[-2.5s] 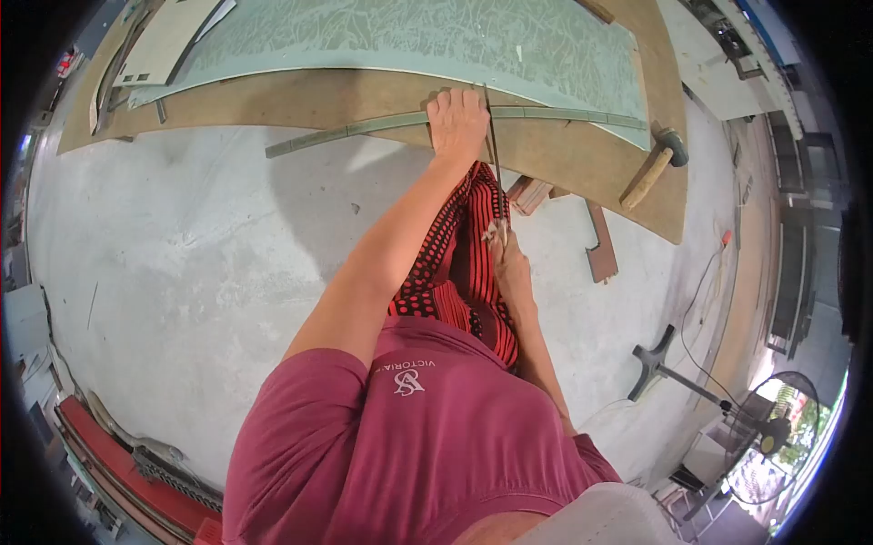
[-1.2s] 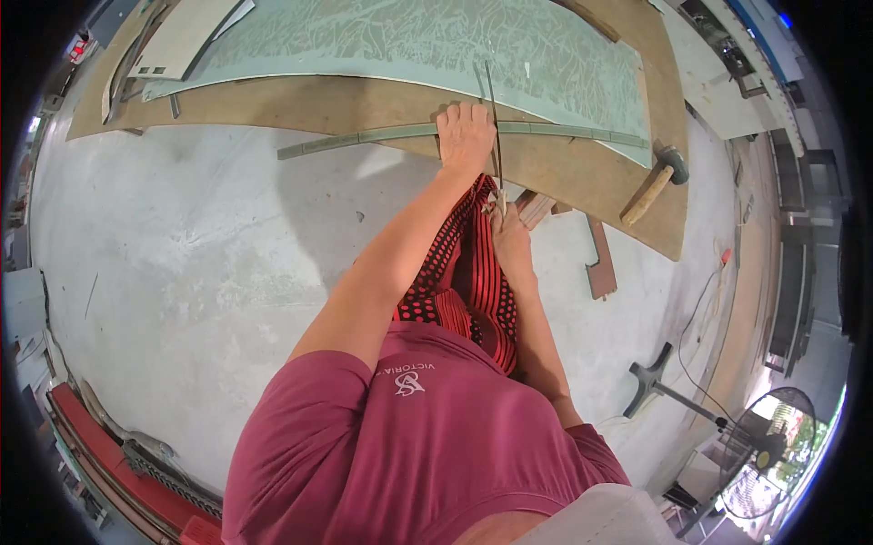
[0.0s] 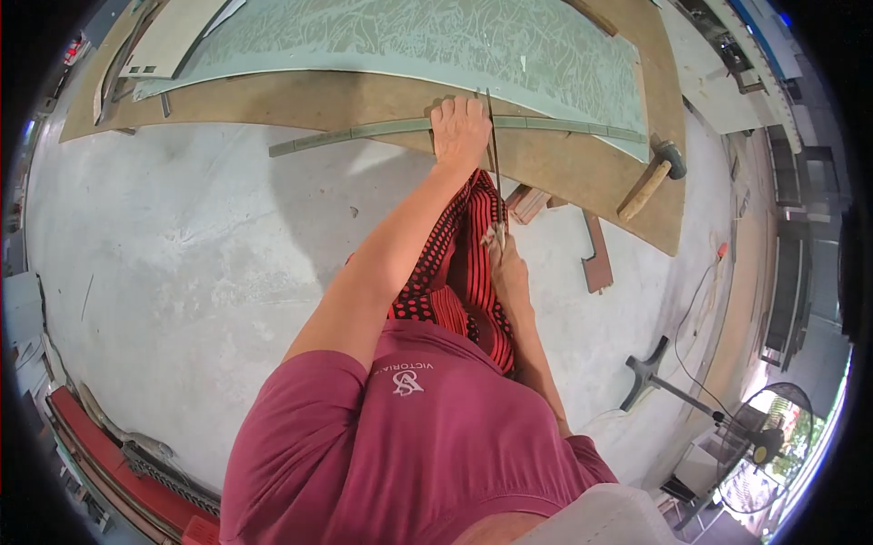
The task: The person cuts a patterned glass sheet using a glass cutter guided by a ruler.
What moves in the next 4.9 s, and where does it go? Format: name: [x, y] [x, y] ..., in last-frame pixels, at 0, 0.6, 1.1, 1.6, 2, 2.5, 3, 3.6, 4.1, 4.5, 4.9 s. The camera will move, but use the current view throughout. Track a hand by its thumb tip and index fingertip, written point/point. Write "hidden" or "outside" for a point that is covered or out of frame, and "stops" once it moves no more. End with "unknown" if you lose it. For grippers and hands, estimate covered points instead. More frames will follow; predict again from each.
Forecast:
hacksaw blade with cloth-wrapped handle: [496, 170] [495, 181] [496, 179] [496, 172] [494, 142] [494, 147] [492, 142] [492, 156] [491, 150] [491, 139] [491, 155]
right hand: [494, 243]/[500, 238] [493, 249]/[498, 245] [492, 250]/[497, 245] [490, 240]/[494, 233] [487, 204]/[493, 202] [487, 209]/[495, 207] [487, 203]/[494, 202] [488, 223]/[496, 225] [488, 217]/[495, 217] [487, 206]/[493, 203] [489, 225]/[494, 222]

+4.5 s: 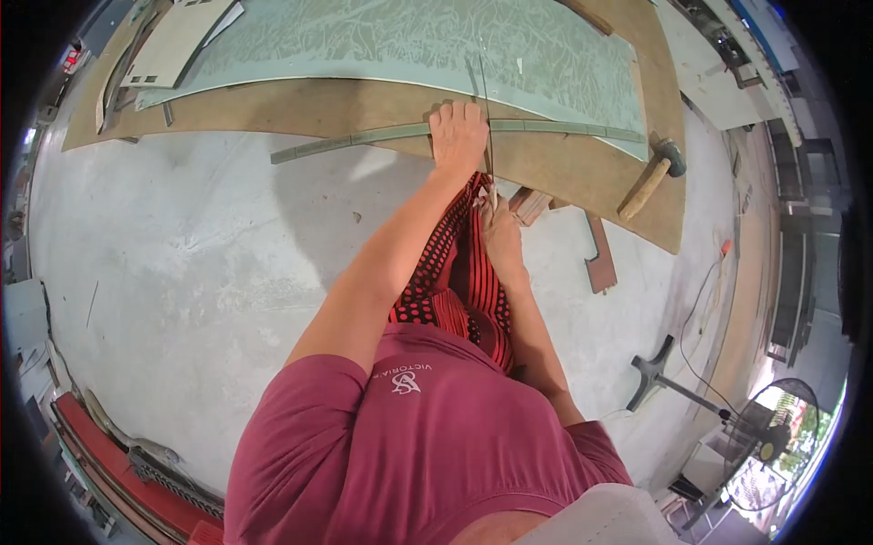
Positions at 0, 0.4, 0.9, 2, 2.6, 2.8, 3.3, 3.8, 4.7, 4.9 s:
hacksaw blade with cloth-wrapped handle: [490, 142] [490, 158] [491, 164] [487, 155] [489, 144] [491, 184] [491, 180] [490, 179] [492, 159] [492, 165]
right hand: [487, 209]/[493, 205] [489, 227]/[494, 225] [489, 234]/[495, 227] [482, 225]/[491, 225] [486, 210]/[493, 205] [484, 252]/[493, 251] [489, 250]/[496, 251] [487, 249]/[493, 246] [490, 225]/[497, 222] [490, 230]/[497, 227]

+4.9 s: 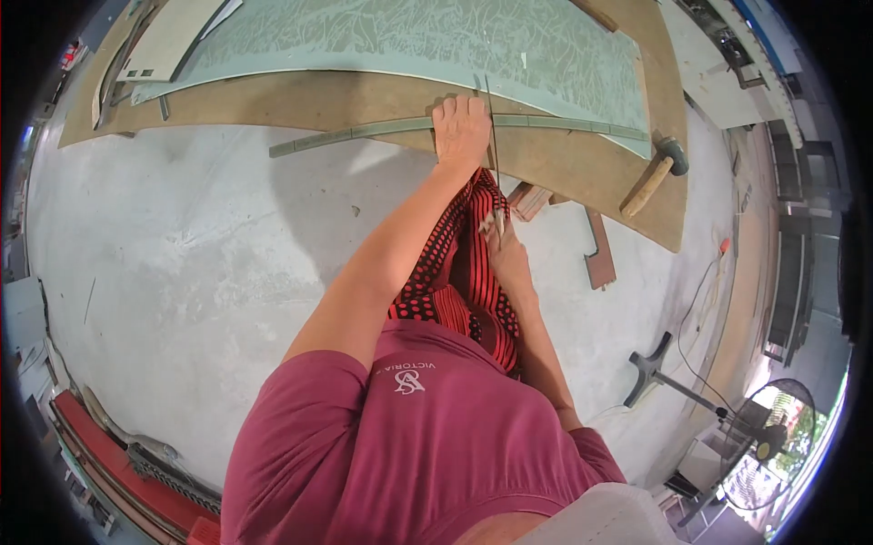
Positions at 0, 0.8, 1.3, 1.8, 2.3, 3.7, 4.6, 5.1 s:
hacksaw blade with cloth-wrapped handle: [495, 161] [495, 153] [495, 147] [495, 145] [493, 143] [496, 145] [497, 159] [496, 168]
right hand: [492, 226]/[499, 223] [491, 220]/[496, 216] [492, 215]/[497, 210] [492, 211]/[498, 204] [491, 209]/[497, 206] [493, 211]/[500, 211] [493, 224]/[499, 222] [491, 236]/[496, 233]

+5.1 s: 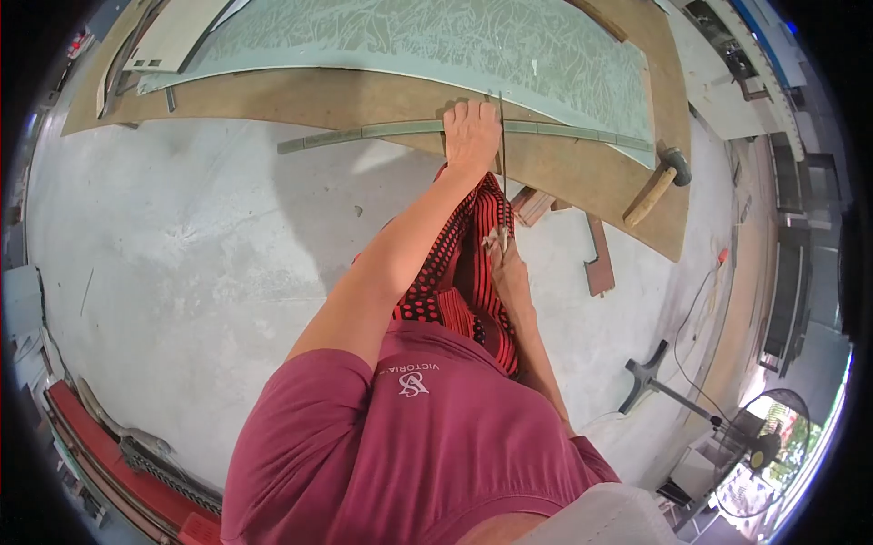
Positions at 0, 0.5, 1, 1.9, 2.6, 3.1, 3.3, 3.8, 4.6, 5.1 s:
hacksaw blade with cloth-wrapped handle: [503, 173] [502, 173] [510, 170] [541, 150] [538, 149] [542, 154] [542, 165] [542, 168] [543, 148] [538, 183]
long narrow green strip: [473, 125] [473, 126] [474, 125] [474, 125] [480, 126] [484, 128] [485, 131] [485, 130] [485, 131] [350, 126]
left hand: [494, 118]/[488, 117] [494, 118]/[489, 117] [494, 120]/[489, 117] [500, 115]/[495, 112] [528, 121]/[524, 117] [533, 128]/[529, 123] [533, 127]/[529, 122] [534, 127]/[529, 124] [534, 129]/[530, 126] [528, 130]/[522, 114]
right hand: [497, 241]/[501, 238] [494, 237]/[498, 234] [508, 235]/[511, 232] [534, 215]/[548, 205] [533, 214]/[537, 218] [532, 222]/[537, 224] [532, 226]/[536, 229] [531, 232]/[536, 236] [535, 210]/[540, 212] [530, 211]/[537, 217]

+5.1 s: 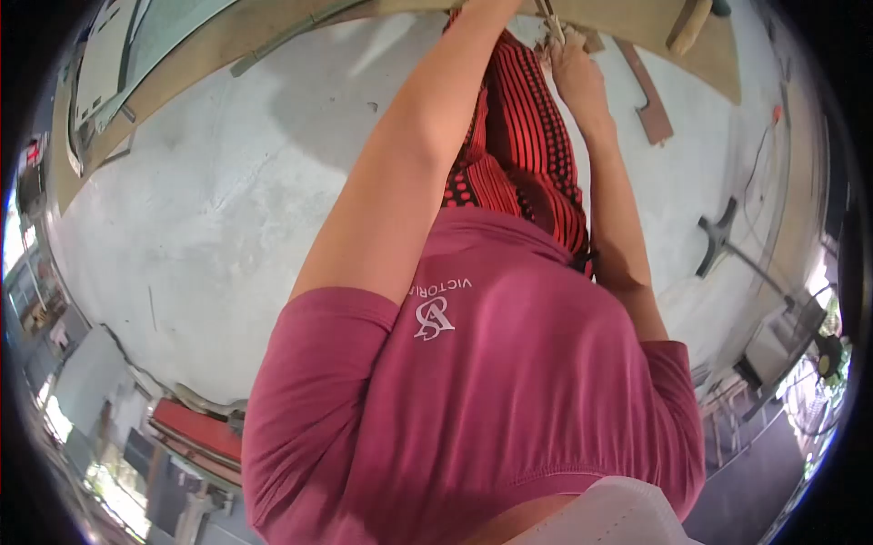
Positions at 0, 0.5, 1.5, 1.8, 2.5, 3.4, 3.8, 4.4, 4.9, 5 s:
hacksaw blade with cloth-wrapped handle: [548, 11] [552, 20] [546, 12] [544, 10] outside [541, 5] [542, 6] outside outside outside
long narrow green strip: [300, 27] outside [304, 20] [281, 33] outside stops

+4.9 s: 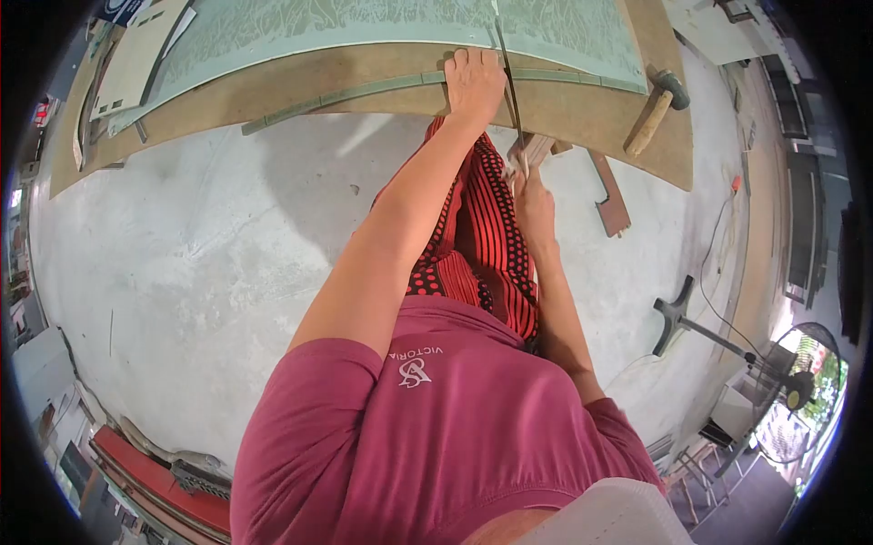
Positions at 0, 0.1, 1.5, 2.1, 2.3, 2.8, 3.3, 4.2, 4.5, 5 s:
hacksaw blade with cloth-wrapped handle: [514, 104] [511, 87] [511, 91] [509, 82] [513, 106] [515, 122] [516, 127] [513, 105] [512, 91] [511, 89]
right hand: [517, 169]/[524, 171] [514, 154]/[522, 157] [512, 153]/[518, 161] [512, 143]/[518, 151] [511, 175]/[518, 168] [514, 188]/[518, 189] [513, 193]/[518, 190] [515, 173]/[522, 178] [514, 161]/[521, 164] [513, 158]/[522, 162]

